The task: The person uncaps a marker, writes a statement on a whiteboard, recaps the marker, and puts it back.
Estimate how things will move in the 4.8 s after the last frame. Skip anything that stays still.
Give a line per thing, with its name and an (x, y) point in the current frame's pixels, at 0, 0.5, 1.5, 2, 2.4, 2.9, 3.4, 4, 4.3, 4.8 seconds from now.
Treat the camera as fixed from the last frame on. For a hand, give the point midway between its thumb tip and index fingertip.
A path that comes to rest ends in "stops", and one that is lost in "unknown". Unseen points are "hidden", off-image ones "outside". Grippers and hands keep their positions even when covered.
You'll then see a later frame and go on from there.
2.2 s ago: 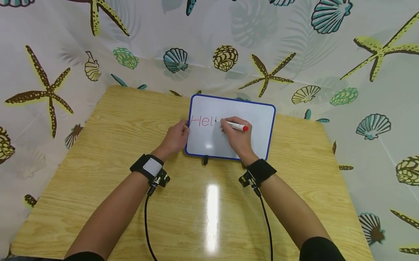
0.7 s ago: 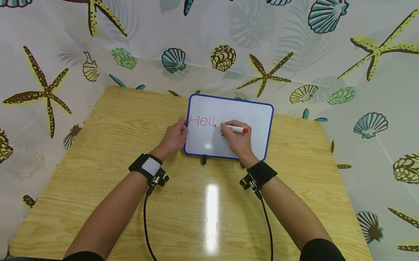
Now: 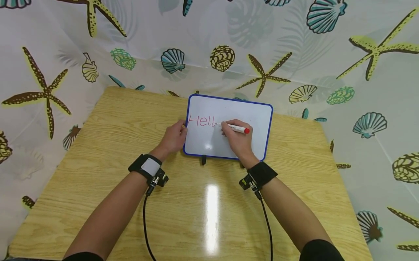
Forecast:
white marker with red end: (235, 128) (237, 126) (235, 127) (238, 127) (240, 126) (238, 123) (236, 123) (236, 124) (241, 124) (247, 124)
right hand: (223, 124) (226, 121) (224, 123) (226, 124) (229, 122) (226, 120) (225, 120) (224, 120) (228, 119) (235, 120)

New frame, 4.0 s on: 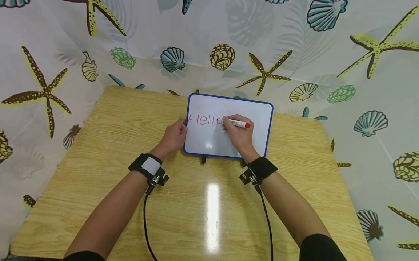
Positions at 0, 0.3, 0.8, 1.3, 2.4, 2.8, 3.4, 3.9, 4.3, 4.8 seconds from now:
white marker with red end: (236, 123) (241, 123) (247, 123) (249, 124) (249, 124) (249, 124) (249, 125) (249, 126) (250, 128) (250, 130)
right hand: (224, 119) (228, 118) (235, 119) (237, 120) (237, 119) (238, 120) (238, 120) (238, 120) (238, 123) (239, 125)

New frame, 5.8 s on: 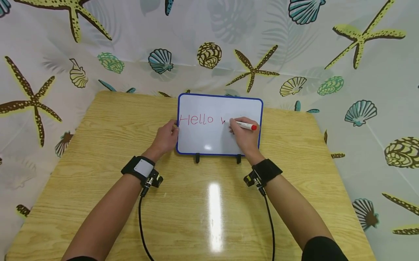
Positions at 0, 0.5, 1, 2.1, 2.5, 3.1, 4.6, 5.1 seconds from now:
white marker with red end: (243, 125) (244, 121) (244, 121) (245, 127) (245, 127) (248, 121) (252, 120) (251, 122)
right hand: (231, 121) (232, 117) (232, 117) (234, 124) (234, 123) (236, 117) (240, 116) (239, 117)

